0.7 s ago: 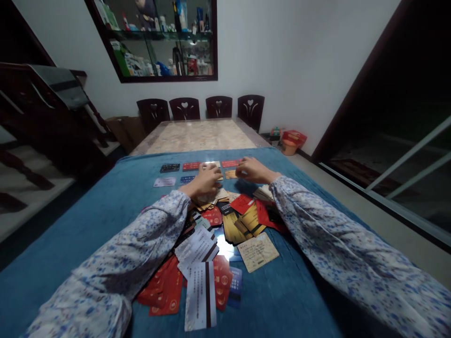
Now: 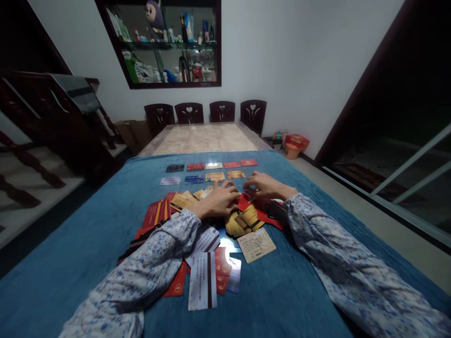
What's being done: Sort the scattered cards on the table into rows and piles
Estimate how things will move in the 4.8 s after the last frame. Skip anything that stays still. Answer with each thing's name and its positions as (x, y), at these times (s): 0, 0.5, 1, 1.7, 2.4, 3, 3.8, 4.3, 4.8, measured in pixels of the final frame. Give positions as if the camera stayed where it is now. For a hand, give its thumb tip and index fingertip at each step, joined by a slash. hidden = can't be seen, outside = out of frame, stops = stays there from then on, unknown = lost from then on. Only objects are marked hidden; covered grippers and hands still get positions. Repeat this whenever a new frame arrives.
red card with gold emblem: (243, 203) (243, 202) (242, 202) (241, 195) (240, 191) (237, 182) (243, 171) (250, 168) (252, 163)
left hand: (237, 207)/(239, 203) (237, 211)/(235, 212) (238, 211)/(233, 210) (230, 196)/(235, 197) (227, 195)/(234, 191) (224, 188)/(230, 183) (230, 178)/(236, 171) (237, 178)/(241, 166) (242, 172)/(244, 163)
right hand: (248, 193)/(242, 192) (247, 200)/(241, 199) (247, 198)/(241, 200) (249, 192)/(243, 194) (250, 190)/(242, 186) (245, 188)/(241, 178) (251, 177)/(247, 166) (258, 175)/(252, 163) (259, 170)/(252, 160)

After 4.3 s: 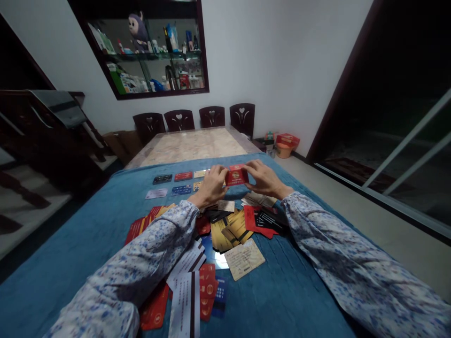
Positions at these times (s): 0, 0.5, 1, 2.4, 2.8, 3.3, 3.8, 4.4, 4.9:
red card with gold emblem: (236, 176) (238, 170) (239, 167) stops
left hand: (225, 186)/(229, 174) (230, 180)/(232, 170) (231, 175)/(232, 169) (232, 172)/(232, 171) (231, 173)/(232, 171) (232, 172)/(233, 170) (237, 173)/(239, 173) (249, 186)/(248, 188) (260, 199)/(253, 200)
right hand: (246, 182)/(239, 169) (247, 175)/(240, 166) (246, 171)/(242, 166) (246, 169)/(243, 169) (246, 169)/(243, 170) (247, 169)/(242, 169) (253, 172)/(249, 173) (263, 187)/(259, 188) (265, 194)/(256, 193)

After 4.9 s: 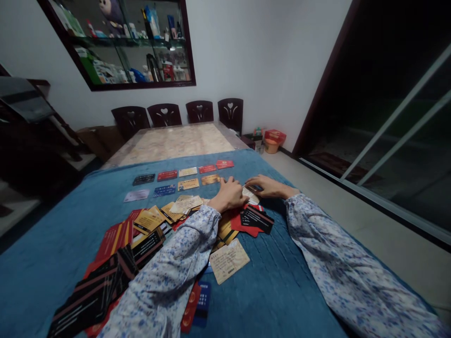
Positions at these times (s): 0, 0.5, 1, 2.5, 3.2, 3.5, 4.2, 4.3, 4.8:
black card with pale back: (249, 194) (248, 195) (247, 193) (239, 184) stops
left hand: (246, 198)/(239, 199) (248, 201)/(238, 201) (244, 199)/(238, 200) (228, 187)/(234, 182) (229, 192)/(234, 182) stops
right hand: (251, 192)/(243, 191) (254, 195)/(243, 191) (252, 195)/(244, 192) (249, 186)/(242, 178) stops

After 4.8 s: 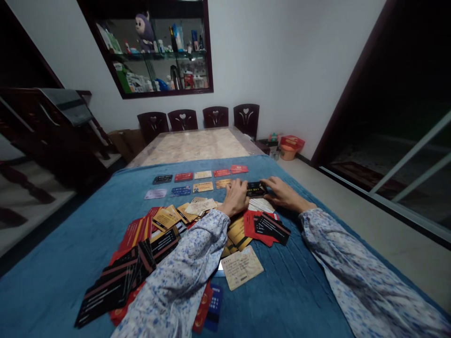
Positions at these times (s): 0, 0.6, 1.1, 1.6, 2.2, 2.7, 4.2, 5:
black card with pale back: (254, 189) (253, 186) (247, 178) (245, 177) (245, 178) stops
left hand: (246, 197)/(247, 187) (244, 193)/(246, 184) (239, 188)/(240, 180) (238, 187)/(238, 180) (238, 187)/(239, 183) (237, 187)/(238, 182) (241, 190)/(248, 185) (255, 223)/(265, 217)
right hand: (265, 195)/(256, 183) (263, 192)/(255, 181) (255, 185)/(248, 176) (253, 184)/(246, 176) (254, 184)/(247, 178) (254, 184)/(247, 178) (260, 187)/(254, 183) (272, 222)/(272, 219)

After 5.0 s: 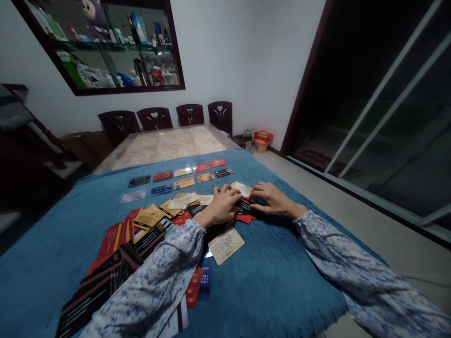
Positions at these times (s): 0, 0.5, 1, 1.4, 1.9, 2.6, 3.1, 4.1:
black card with white text: (246, 207) (251, 209) (252, 208) (248, 206) (247, 201) stops
left hand: (235, 209)/(243, 203) (237, 212)/(246, 209) (238, 212)/(239, 214) (238, 204)/(236, 208) (236, 195)/(235, 201) (230, 199)/(235, 200) (230, 201)/(234, 202) (231, 199)/(239, 191)
right hand: (249, 205)/(249, 203) (250, 218)/(244, 206) (252, 218)/(245, 207) (253, 204)/(248, 205) (256, 197)/(251, 197) (253, 205)/(254, 204) (252, 199)/(249, 198) (252, 192)/(249, 194)

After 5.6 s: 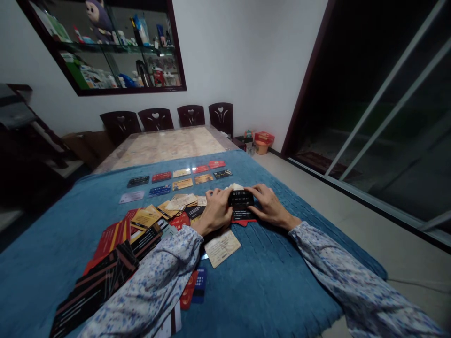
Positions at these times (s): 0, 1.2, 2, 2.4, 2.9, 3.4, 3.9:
black card with white text: (241, 198) (240, 200) (237, 201) (233, 201) (215, 200) (190, 199) (166, 196)
left hand: (229, 208)/(236, 190) (229, 208)/(233, 198) (228, 210)/(229, 201) (224, 210)/(224, 202) (205, 210)/(206, 201) (179, 209)/(181, 200) (154, 206)/(157, 196)
right hand: (249, 205)/(242, 189) (248, 207)/(241, 193) (247, 209)/(240, 197) (243, 208)/(240, 198) (224, 208)/(222, 197) (200, 206)/(199, 196) (177, 200)/(177, 192)

